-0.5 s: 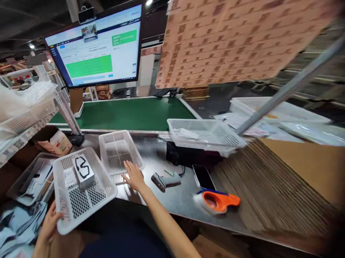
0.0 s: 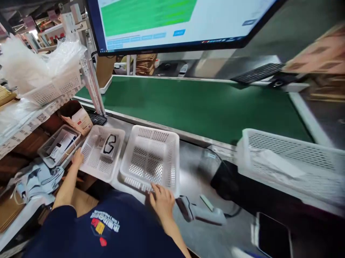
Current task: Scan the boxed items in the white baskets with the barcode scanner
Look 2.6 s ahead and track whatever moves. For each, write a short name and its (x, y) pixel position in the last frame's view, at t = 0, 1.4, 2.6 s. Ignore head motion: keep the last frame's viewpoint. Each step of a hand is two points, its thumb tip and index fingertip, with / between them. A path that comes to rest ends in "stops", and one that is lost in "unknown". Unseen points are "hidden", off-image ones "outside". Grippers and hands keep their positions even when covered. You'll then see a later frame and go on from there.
white perforated plastic basket: (101, 152) (101, 143) (101, 143)
white box with black headset picture: (109, 146) (113, 139) (130, 133)
gray handheld barcode scanner: (198, 211) (154, 169) (164, 167)
small barcode label slip: (99, 142) hidden (147, 161)
right hand: (152, 190)/(150, 184) (163, 179)/(161, 171) (160, 172)/(162, 166)

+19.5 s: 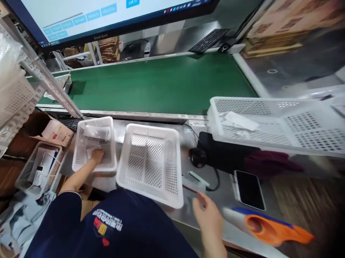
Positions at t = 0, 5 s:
white box with black headset picture: (97, 135) (151, 132)
gray handheld barcode scanner: (193, 187) (196, 175)
small barcode label slip: (92, 153) (142, 170)
left hand: (104, 155)/(103, 152) (153, 144)/(142, 126)
right hand: (194, 196)/(195, 191) (192, 182)/(194, 177)

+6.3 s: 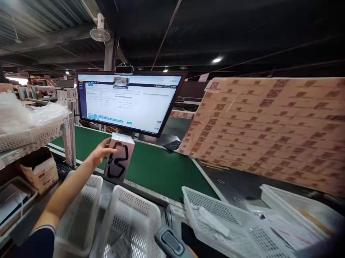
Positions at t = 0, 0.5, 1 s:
white box with black headset picture: (119, 158) (119, 143) (125, 143)
left hand: (117, 150)/(115, 141) (115, 131)/(113, 129) (109, 147)/(120, 150)

